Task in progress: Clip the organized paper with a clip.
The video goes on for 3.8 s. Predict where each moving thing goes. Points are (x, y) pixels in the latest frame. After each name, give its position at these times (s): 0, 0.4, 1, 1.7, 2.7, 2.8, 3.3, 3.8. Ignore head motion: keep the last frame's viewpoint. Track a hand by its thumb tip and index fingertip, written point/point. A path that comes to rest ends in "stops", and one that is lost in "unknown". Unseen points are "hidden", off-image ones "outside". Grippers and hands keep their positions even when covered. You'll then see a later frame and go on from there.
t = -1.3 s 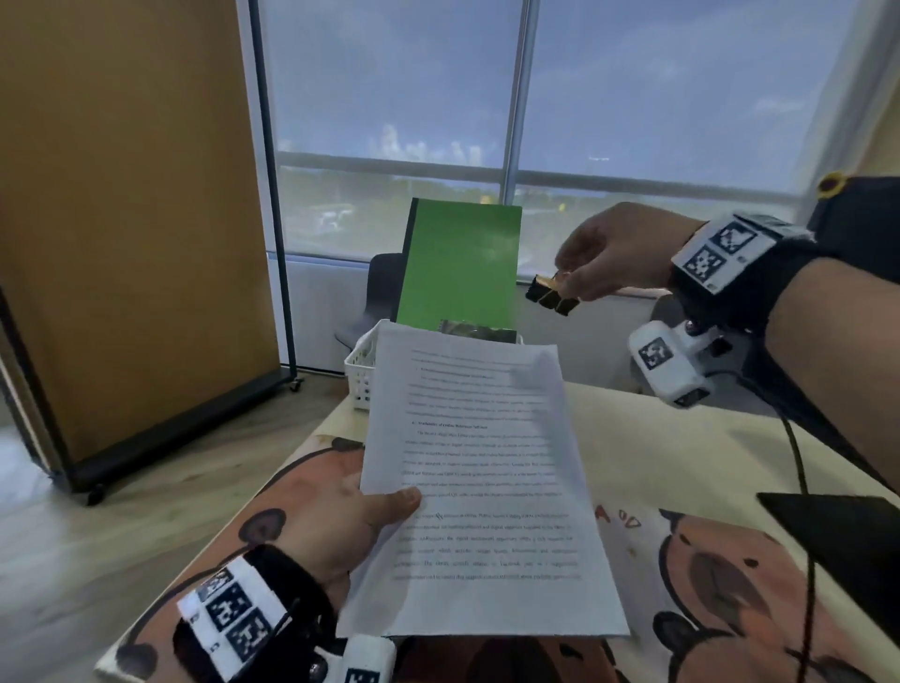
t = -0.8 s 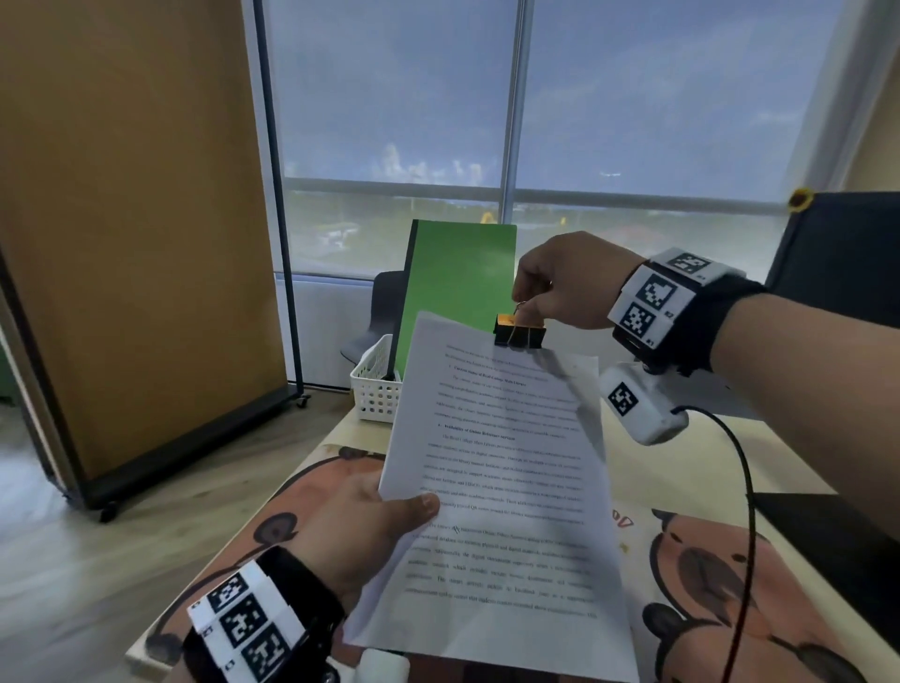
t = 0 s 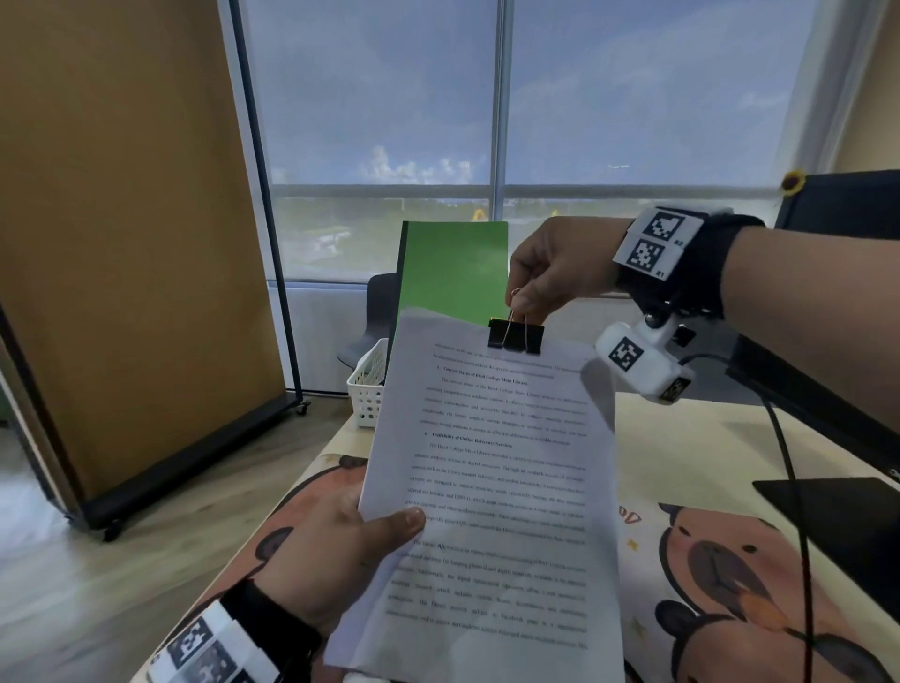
stack of printed papers: (492, 500) (494, 491) (516, 501) (506, 486) (476, 492) (474, 514) (462, 562) (463, 571)
black binder clip: (515, 335) (518, 343) (514, 348) (482, 338) (471, 373) (471, 400) (466, 470) (466, 455)
left hand: (420, 509)/(434, 487) (425, 508)/(440, 484) (443, 527)/(466, 509) (442, 503)/(449, 487) (424, 521)/(437, 494) (410, 521)/(422, 505) (406, 557)/(401, 504) (427, 579)/(451, 502)
right hand: (512, 310)/(514, 305) (518, 316)/(514, 312) (515, 322)/(511, 320) (482, 421)/(491, 418) (549, 476)/(536, 451) (540, 495)/(538, 483) (519, 550)/(523, 481) (512, 573)/(501, 499)

